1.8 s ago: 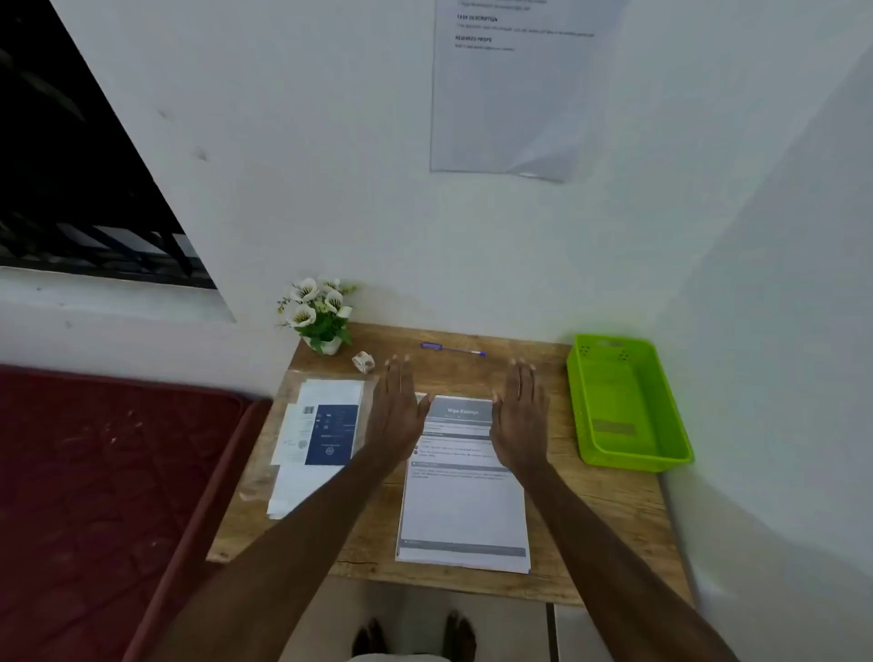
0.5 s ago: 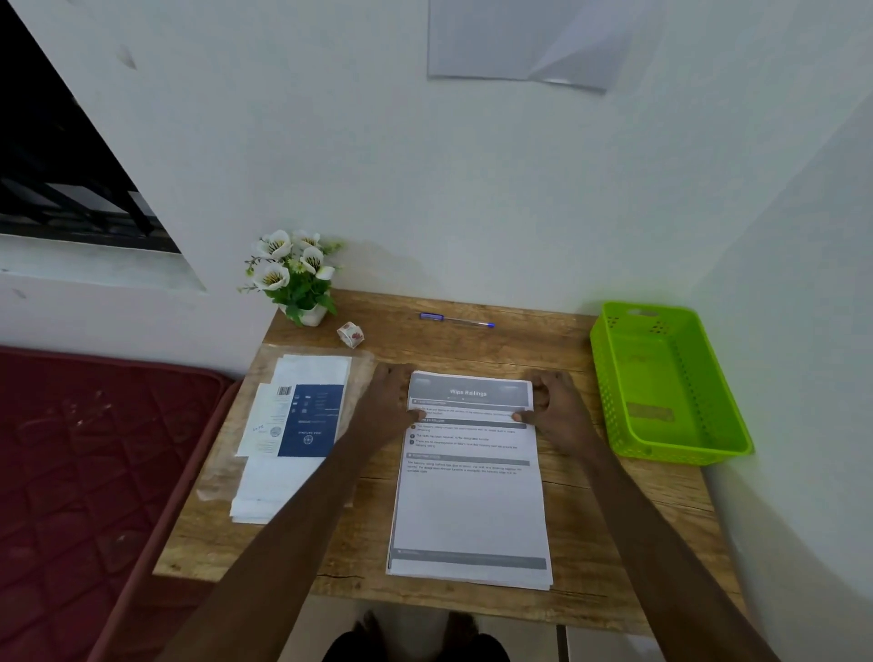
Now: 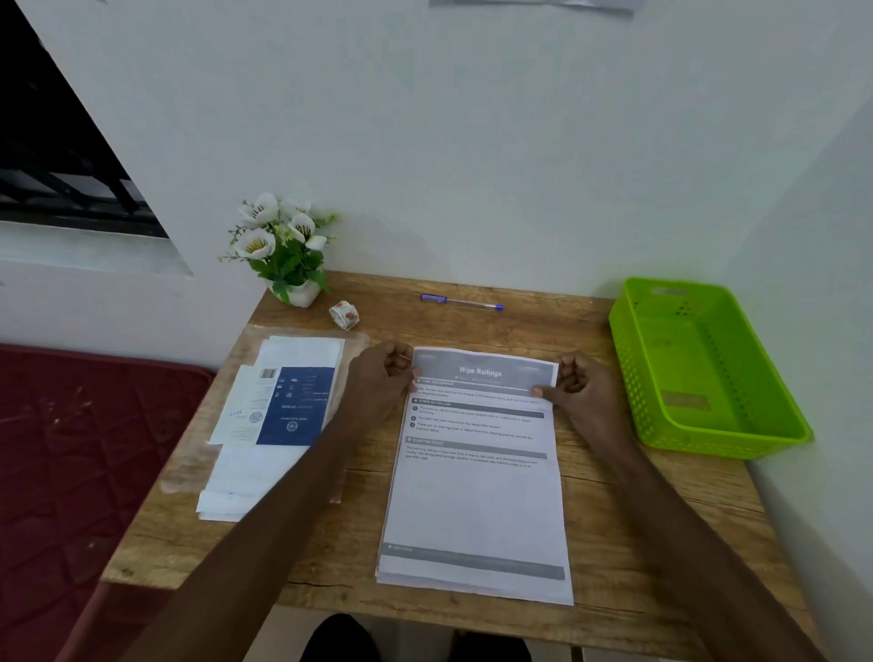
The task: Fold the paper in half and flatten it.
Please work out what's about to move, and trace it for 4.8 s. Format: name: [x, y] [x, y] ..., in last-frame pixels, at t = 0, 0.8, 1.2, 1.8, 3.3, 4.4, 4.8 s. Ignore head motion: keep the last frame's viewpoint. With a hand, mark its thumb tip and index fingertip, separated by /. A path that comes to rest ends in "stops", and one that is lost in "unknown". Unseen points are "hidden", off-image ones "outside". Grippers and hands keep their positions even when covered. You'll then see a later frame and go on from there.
printed paper sheet: [477, 467] [473, 462] [473, 471] [469, 468] [461, 501] [470, 488] [471, 490]
left hand: [415, 368]/[412, 359] [402, 356]/[407, 358] [412, 392]/[411, 372] [404, 395]/[400, 375] [455, 430]/[459, 385] [427, 435]/[418, 389] [423, 408]/[408, 383]
right hand: [530, 394]/[549, 376] [522, 415]/[540, 377] [529, 416]/[536, 381] [531, 412]/[538, 384] [462, 465]/[466, 400] [512, 453]/[524, 410] [523, 428]/[537, 410]

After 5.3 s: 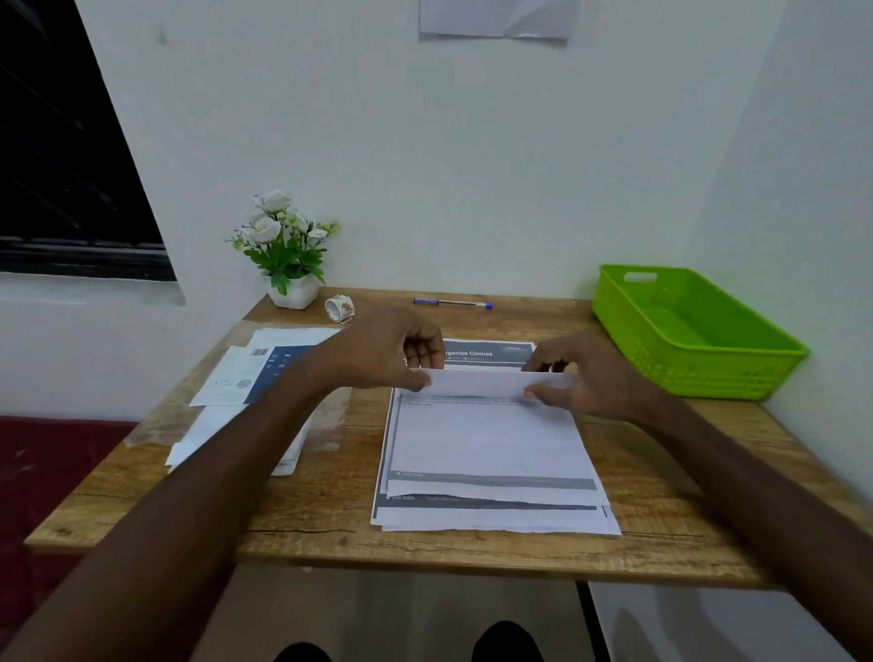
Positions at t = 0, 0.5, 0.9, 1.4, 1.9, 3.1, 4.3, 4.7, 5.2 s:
printed paper sheet: [491, 430] [481, 442] [477, 449] [471, 431] [478, 425] [484, 442] [476, 454] stops
left hand: [430, 381]/[438, 367] [433, 416]/[455, 400] [462, 441]/[466, 396] [450, 436]/[434, 387] [447, 425]/[427, 402] [418, 424]/[442, 408] [460, 471]/[469, 417] [450, 468]/[428, 408] [422, 453]/[406, 405]
right hand: [528, 392]/[524, 377] [530, 420]/[505, 408] [495, 442]/[485, 394] [480, 440]/[506, 391] [511, 429]/[526, 388] [555, 431]/[534, 418] [471, 479]/[486, 420] [498, 472]/[528, 417] [490, 460]/[533, 404]

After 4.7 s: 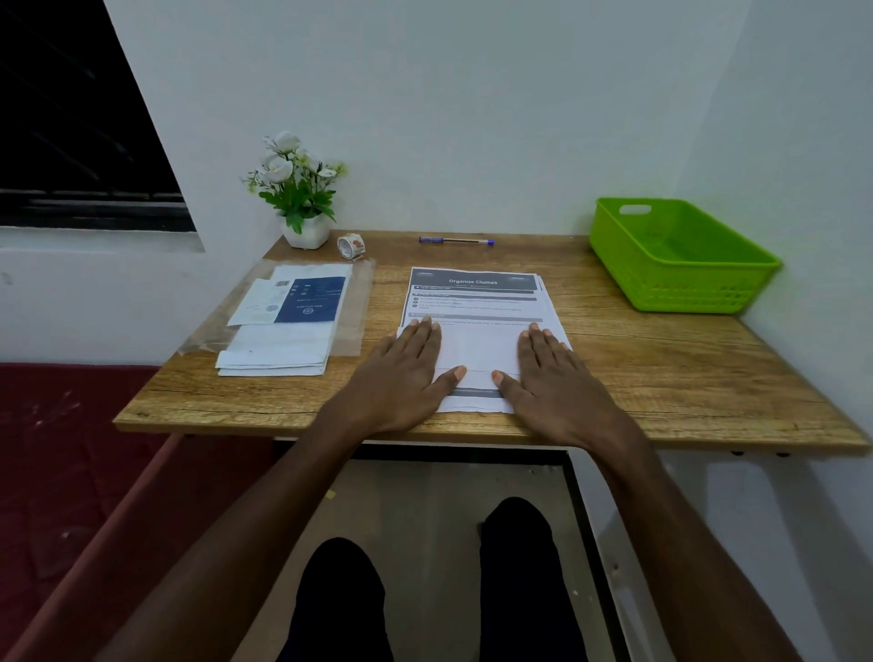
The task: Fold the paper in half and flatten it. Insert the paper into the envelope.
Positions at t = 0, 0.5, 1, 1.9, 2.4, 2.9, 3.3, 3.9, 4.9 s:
white envelope: [284, 334] [284, 334] [284, 334] [278, 338] [270, 340] [254, 357] [241, 369] [224, 401] [146, 455]
left hand: [457, 368]/[437, 323] [433, 349]/[418, 316] [270, 355]/[265, 334] [202, 342]/[208, 354] [193, 353]/[203, 352] [188, 404]/[197, 396] [172, 425]/[184, 417] [136, 425]/[186, 433] [123, 423]/[141, 396]
right hand: [499, 371]/[526, 329] [491, 359]/[530, 316] [343, 366]/[350, 342] [323, 354]/[321, 357] [319, 363]/[311, 370] [278, 411]/[287, 394] [253, 429]/[262, 407] [225, 476]/[221, 471] [226, 543]/[209, 552]

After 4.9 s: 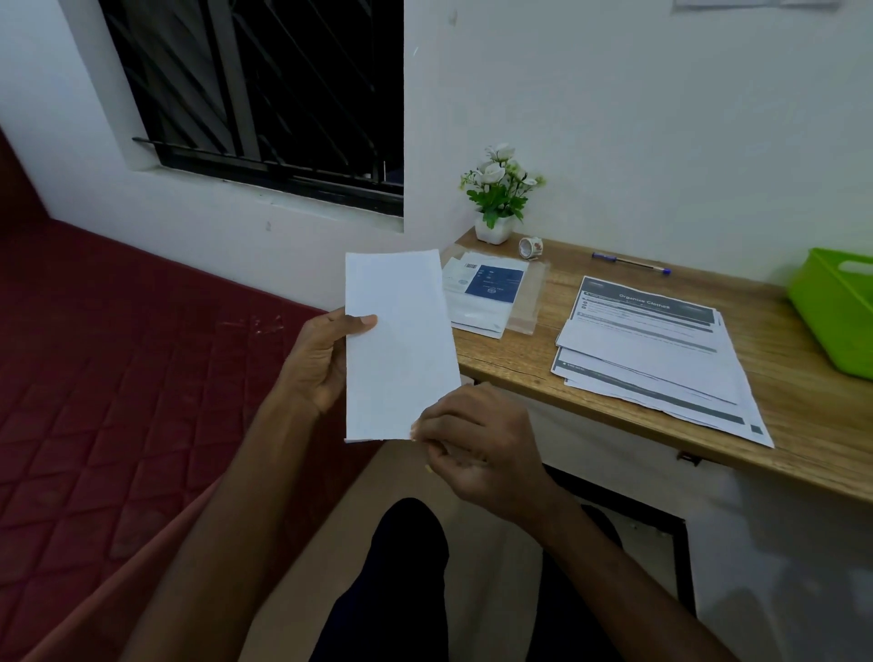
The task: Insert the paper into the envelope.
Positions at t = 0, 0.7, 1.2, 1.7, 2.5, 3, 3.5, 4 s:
white envelope: [400, 345] [474, 305] [510, 297] [525, 288] [548, 293] [548, 293] [546, 293] [546, 286]
left hand: [377, 325]/[385, 313] [426, 284]/[409, 269] [443, 299]/[441, 260] [498, 319]/[481, 249] [558, 336]/[568, 242] [567, 334]/[579, 240] [554, 333]/[566, 241] [552, 328]/[562, 237]
right hand: [432, 424]/[421, 425] [556, 349]/[549, 346] [611, 317]/[601, 307] [610, 307]/[612, 297] [610, 299]/[617, 291] [599, 304]/[595, 285] [615, 306]/[630, 284] [632, 284]/[624, 275]

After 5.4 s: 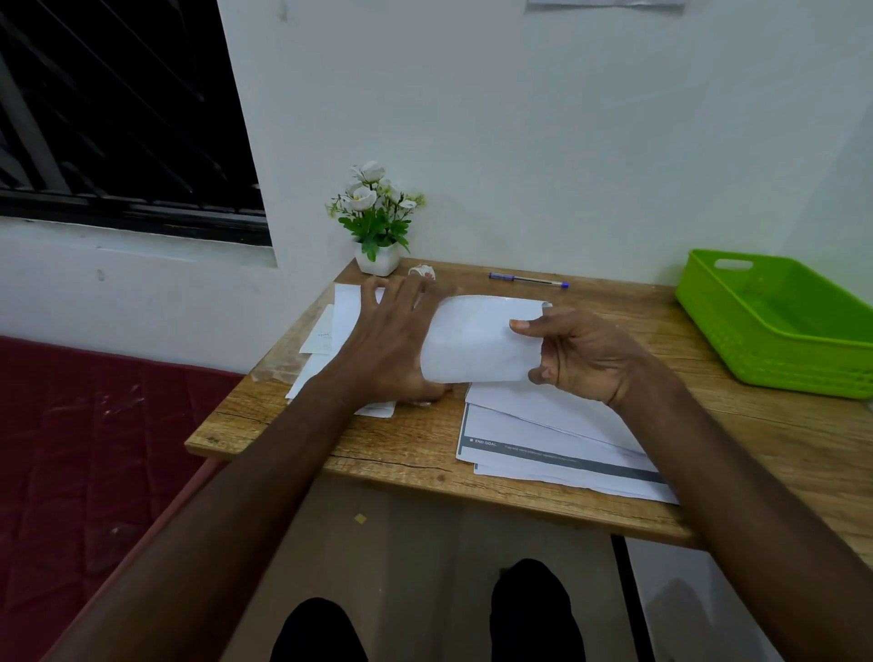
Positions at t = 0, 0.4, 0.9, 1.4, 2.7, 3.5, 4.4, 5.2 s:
printed paper sheet: [552, 407] [552, 407] [552, 407] [567, 409] [592, 351] [599, 323] [572, 334] [546, 318]
white envelope: [441, 336] [443, 336] [428, 333] [428, 332] [406, 313] [415, 322] [423, 332] [428, 327]
left hand: [451, 384]/[452, 292] [455, 384]/[451, 289] [448, 376]/[430, 291] [451, 373]/[428, 289] [435, 359]/[400, 277] [438, 372]/[418, 282] [441, 378]/[430, 288] [452, 371]/[433, 282]
right hand: [510, 334]/[500, 316] [512, 340]/[546, 331] [574, 358]/[578, 345] [594, 434]/[574, 383] [623, 343]/[628, 322] [633, 327]/[637, 307] [619, 328]/[630, 304] [592, 309]/[592, 312]

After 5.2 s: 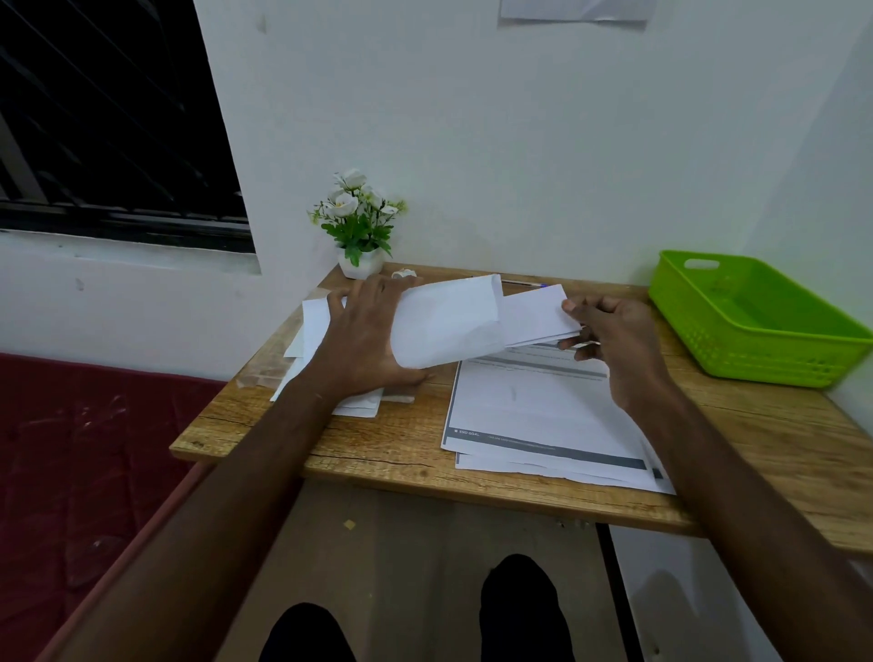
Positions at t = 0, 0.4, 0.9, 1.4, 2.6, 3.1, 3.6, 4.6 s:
white envelope: [409, 328] [411, 328] [418, 329] [420, 329] [437, 343] [441, 344] [456, 365] [459, 369]
left hand: [433, 370]/[414, 285] [437, 371]/[418, 286] [444, 373]/[423, 285] [444, 371]/[425, 286] [464, 393]/[444, 292] [469, 399]/[446, 299] [469, 395]/[474, 340] [464, 393]/[467, 346]
right hand: [566, 308]/[566, 310] [548, 330]/[553, 320] [527, 332]/[524, 326] [523, 351]/[506, 322] [507, 350]/[510, 332] [521, 354]/[525, 339] [520, 359]/[530, 360] [508, 372]/[525, 346]

